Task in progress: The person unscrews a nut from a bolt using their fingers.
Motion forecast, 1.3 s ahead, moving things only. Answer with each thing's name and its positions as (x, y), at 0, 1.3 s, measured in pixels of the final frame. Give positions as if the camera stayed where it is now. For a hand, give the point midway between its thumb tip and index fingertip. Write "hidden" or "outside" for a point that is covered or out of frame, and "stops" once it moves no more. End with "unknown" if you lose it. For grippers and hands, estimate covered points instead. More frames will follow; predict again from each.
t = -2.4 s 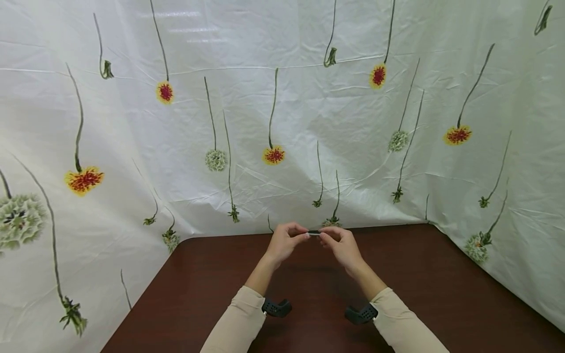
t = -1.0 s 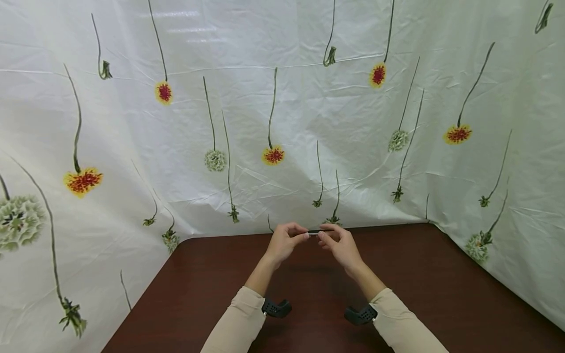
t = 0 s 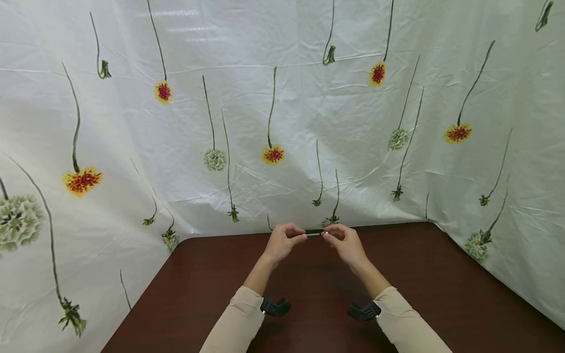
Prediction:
silver metal bolt: (312, 235) (300, 263)
small metal nut: (323, 234) (341, 259)
left hand: (295, 235) (283, 263)
right hand: (312, 233) (329, 259)

